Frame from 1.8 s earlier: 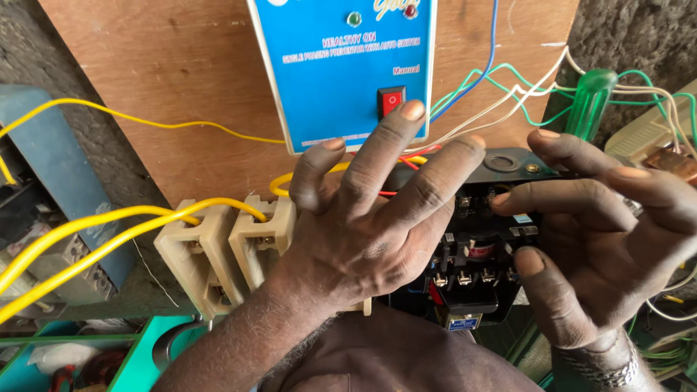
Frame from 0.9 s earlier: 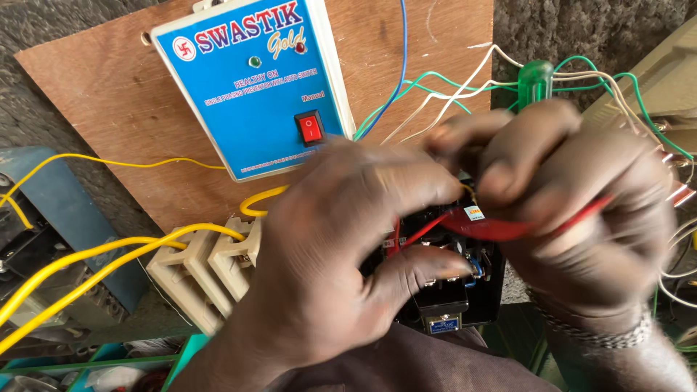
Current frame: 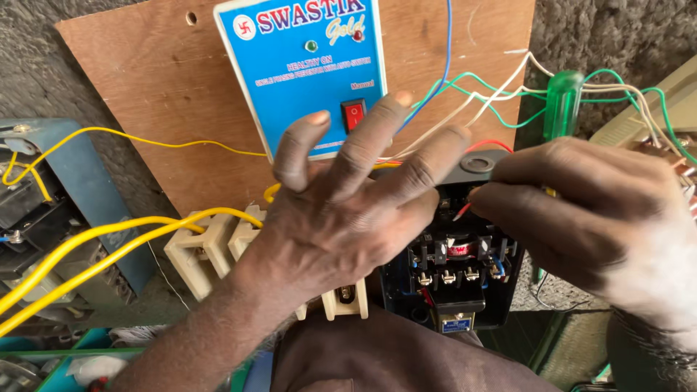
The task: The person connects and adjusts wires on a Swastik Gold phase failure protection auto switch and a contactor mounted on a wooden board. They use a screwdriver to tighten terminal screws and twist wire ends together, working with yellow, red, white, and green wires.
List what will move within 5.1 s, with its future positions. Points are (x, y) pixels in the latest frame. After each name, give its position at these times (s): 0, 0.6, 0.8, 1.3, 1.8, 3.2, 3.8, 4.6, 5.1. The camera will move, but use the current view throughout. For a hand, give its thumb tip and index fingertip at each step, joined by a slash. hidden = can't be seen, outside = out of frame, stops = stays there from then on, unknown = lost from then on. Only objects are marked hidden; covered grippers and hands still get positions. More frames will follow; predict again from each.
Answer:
thin red wire: (488, 143) (442, 153) (437, 160) (419, 162) (404, 176) (412, 157) (412, 157) (449, 163) (433, 160)
left hand: (401, 198)/(394, 201) (416, 175)/(467, 160) (413, 186)/(466, 164) (412, 192)/(443, 173) (410, 195)/(436, 176) (416, 199)/(431, 188) (413, 197)/(431, 183) (412, 191)/(424, 185) (413, 194)/(410, 197)
right hand: (500, 224)/(490, 191) (509, 217)/(463, 193) (499, 209)/(461, 195) (504, 217)/(463, 195) (500, 215)/(455, 194) (503, 220)/(454, 196) (497, 222)/(456, 195) (477, 207)/(453, 195) (475, 213)/(438, 196)

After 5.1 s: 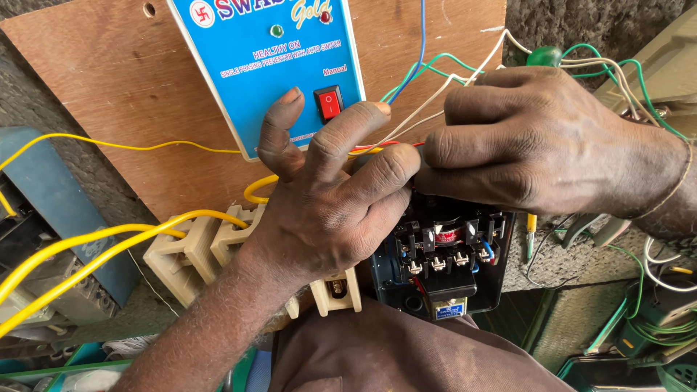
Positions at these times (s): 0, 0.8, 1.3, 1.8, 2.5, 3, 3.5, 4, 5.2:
left hand: (398, 179)/(394, 183) (395, 180)/(393, 185) (397, 182)/(397, 180) (397, 182)/(395, 182) (393, 184)/(394, 185) (391, 183)/(382, 196) (391, 185)/(380, 203) (392, 186)/(379, 206) (393, 182)/(389, 200)
right hand: (460, 195)/(422, 180) (463, 191)/(435, 180) (461, 199)/(421, 183) (479, 203)/(430, 183) (467, 198)/(437, 176) (460, 199)/(422, 177) (458, 204)/(415, 179) (455, 197)/(419, 180) (461, 204)/(455, 181)

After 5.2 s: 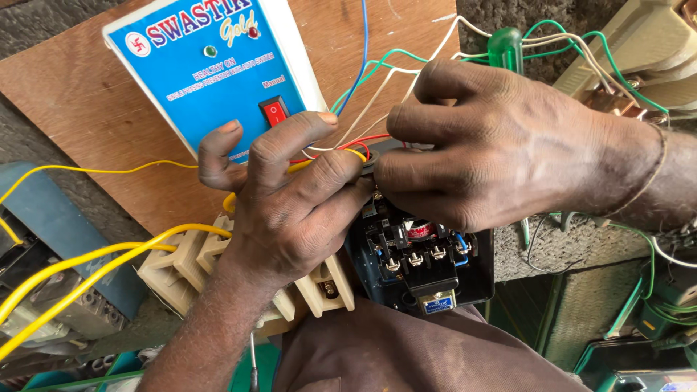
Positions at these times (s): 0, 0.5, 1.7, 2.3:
thin red wire: (372, 137) (369, 144) (368, 139) (353, 147)
right hand: (433, 196)/(423, 174) (425, 192)/(417, 182) (438, 195)/(429, 175) (419, 201)/(388, 186)

